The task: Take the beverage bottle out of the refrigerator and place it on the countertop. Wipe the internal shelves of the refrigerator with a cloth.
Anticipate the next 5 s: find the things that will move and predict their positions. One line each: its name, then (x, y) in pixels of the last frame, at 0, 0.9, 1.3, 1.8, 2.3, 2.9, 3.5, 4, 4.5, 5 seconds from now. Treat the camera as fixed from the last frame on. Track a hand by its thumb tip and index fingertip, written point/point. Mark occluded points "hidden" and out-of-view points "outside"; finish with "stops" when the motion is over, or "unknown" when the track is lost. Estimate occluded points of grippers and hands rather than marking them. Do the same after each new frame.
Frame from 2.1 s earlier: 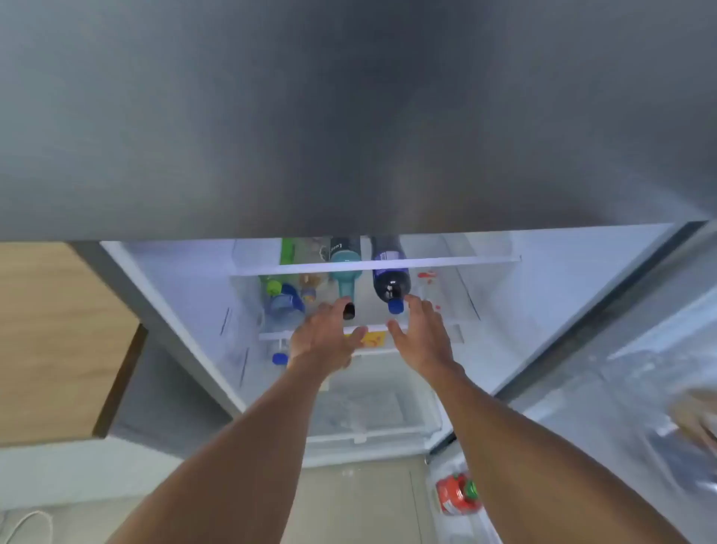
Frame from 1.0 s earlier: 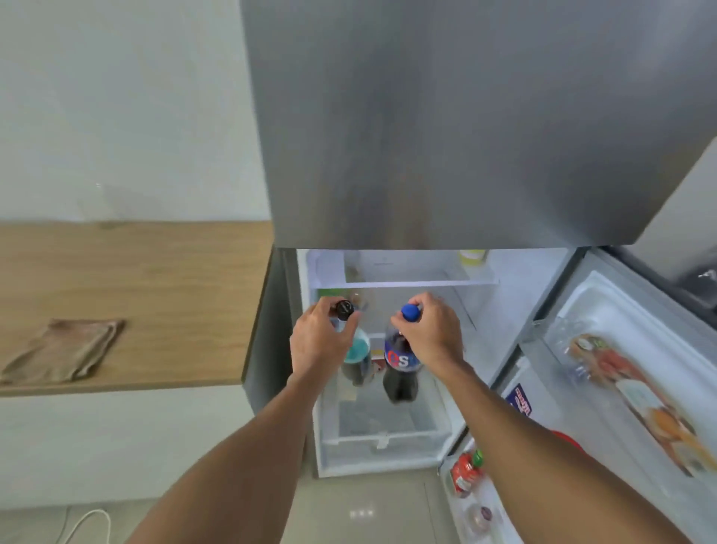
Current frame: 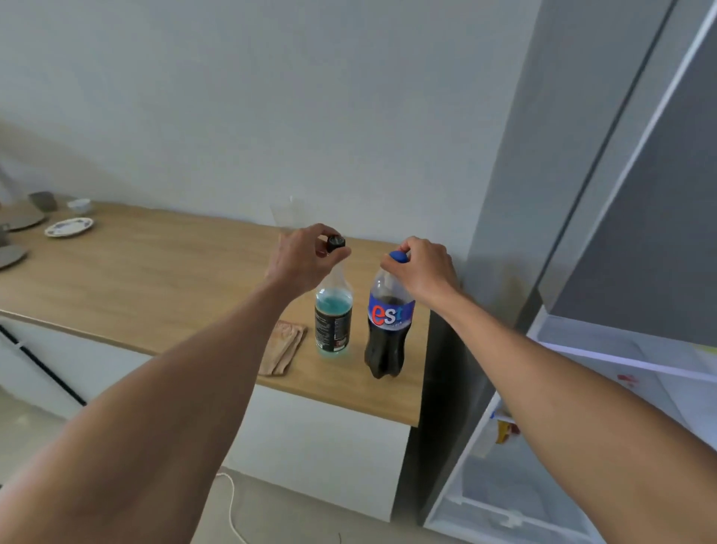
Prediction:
cola bottle with blue cap: (389, 317) (379, 293) stops
green tea bottle: (491, 338) (491, 338) (491, 338) (491, 338) (504, 339) (528, 464) (348, 397) (336, 342) (337, 333) (337, 333)
clear, nearly empty bottle: (524, 348) (524, 348) (524, 348) (524, 348) (545, 351) (588, 468) (416, 396) (374, 344) stops
left hand: (348, 248)/(336, 235) (406, 362)/(391, 345) (549, 442)/(533, 420) (517, 374)/(510, 360) (526, 370)/(517, 363) (564, 443)/(552, 422) (364, 380)/(354, 362) (342, 307)/(334, 296) (322, 289)/(315, 279) (211, 348)/(205, 331)
right hand: (383, 258)/(396, 261) (442, 398)/(445, 392) (580, 427)/(589, 426) (536, 368)/(537, 361) (549, 378)/(555, 370) (602, 435)/(612, 428) (416, 357)/(428, 348) (363, 296)/(376, 294) (353, 301)/(368, 283) (261, 359)/(281, 342)

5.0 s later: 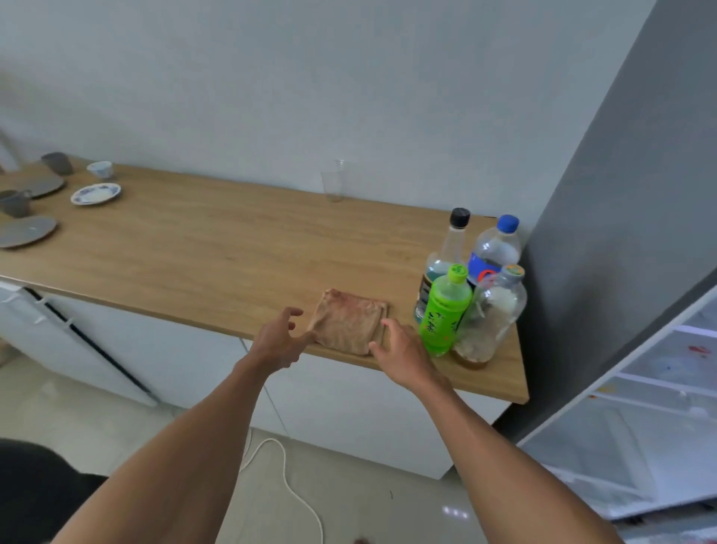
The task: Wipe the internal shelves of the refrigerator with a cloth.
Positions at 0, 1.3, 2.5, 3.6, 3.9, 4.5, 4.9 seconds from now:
brown cloth: (348, 322) (400, 425) (671, 362) (691, 350) (689, 362) (687, 335) (691, 338)
left hand: (318, 331)/(301, 312) (385, 421)/(389, 395) (658, 348)/(634, 333) (643, 362)/(629, 336) stops
right hand: (371, 342)/(382, 323) (432, 429)/(422, 411) (700, 362)/(688, 348) (702, 355)/(715, 347) (696, 363)/(694, 357) (687, 338)/(704, 340) (695, 344)/(702, 339)

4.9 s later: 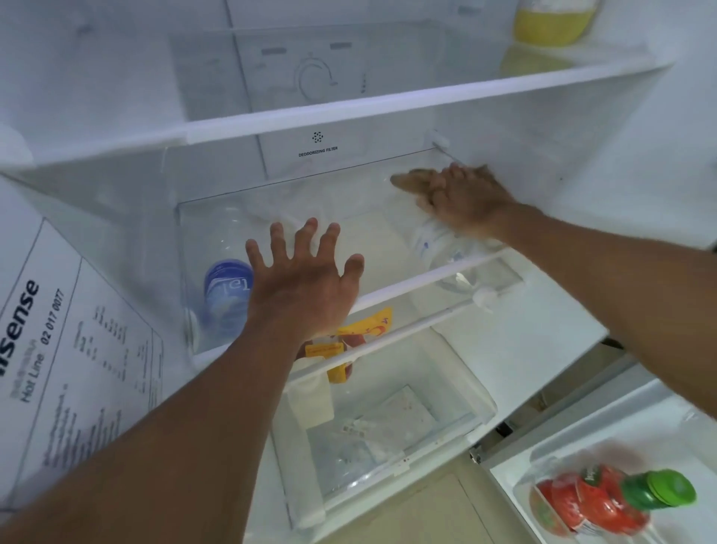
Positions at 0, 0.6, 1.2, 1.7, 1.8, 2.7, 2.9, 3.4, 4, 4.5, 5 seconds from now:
brown cloth: (423, 185) (377, 187) (371, 193) (388, 162) (351, 175) (437, 195) (408, 220) (372, 230) (336, 227) (342, 233) (347, 174)
left hand: (357, 256)/(334, 219) (357, 256)/(335, 220) (356, 255)/(335, 219) (356, 256)/(336, 219) (355, 254)/(333, 219) (353, 254)/(331, 220) (344, 252)/(331, 221) (289, 254)/(269, 220) (281, 270)/(269, 246) (282, 264)/(271, 237) (282, 266)/(270, 235)
right hand: (424, 189)/(437, 181) (373, 192)/(366, 176) (370, 199)/(362, 178) (379, 173)/(395, 164) (350, 180)/(358, 167) (450, 197)/(454, 192) (406, 233)/(394, 209) (370, 246)/(354, 220) (324, 237)/(320, 211) (323, 249)/(314, 221) (348, 185)/(354, 178)

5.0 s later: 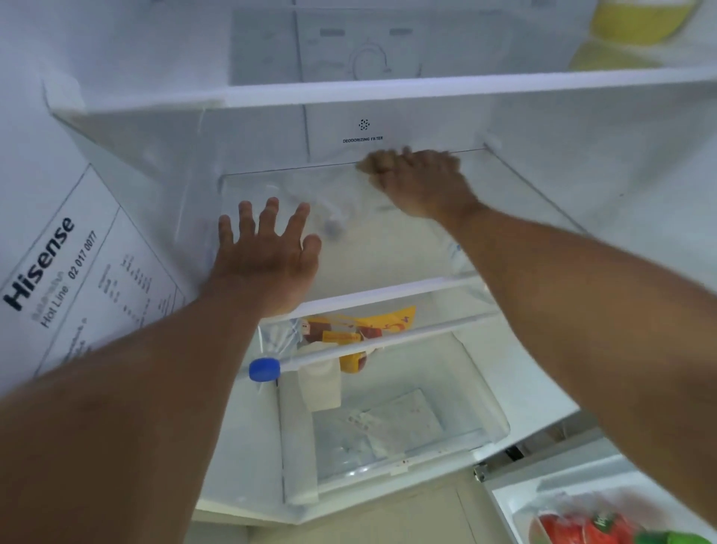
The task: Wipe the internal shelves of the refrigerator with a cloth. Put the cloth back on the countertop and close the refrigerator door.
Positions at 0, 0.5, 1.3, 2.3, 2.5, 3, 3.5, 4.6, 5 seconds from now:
brown cloth: (388, 164) (389, 228) (454, 376) hidden hidden hidden hidden hidden hidden
lower refrigerator door: (594, 494) (594, 494) (594, 494) (594, 494) (594, 494) (594, 494) (594, 494) (594, 494) outside
left hand: (308, 245)/(303, 215) (362, 212)/(329, 231) (301, 339)/(377, 262) unknown
right hand: (387, 174)/(395, 168) (429, 229)/(423, 202) (572, 282)/(547, 162) unknown

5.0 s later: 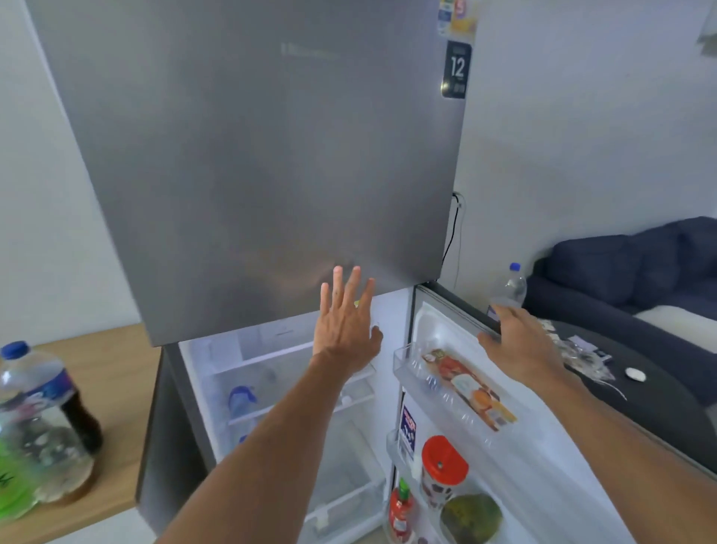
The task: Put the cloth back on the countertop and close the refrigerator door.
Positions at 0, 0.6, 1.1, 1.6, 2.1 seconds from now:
lower refrigerator door: (521, 443) (495, 448) (370, 465) (328, 444) (325, 430)
left hand: (378, 325)/(368, 276) (339, 336)/(321, 284) (251, 337)/(248, 281) (203, 320)/(210, 274) (249, 384)/(222, 345)
right hand: (480, 332)/(492, 307) (462, 346)/(472, 323) (398, 379)/(398, 347) (323, 363)/(330, 328) (298, 384)/(318, 322)

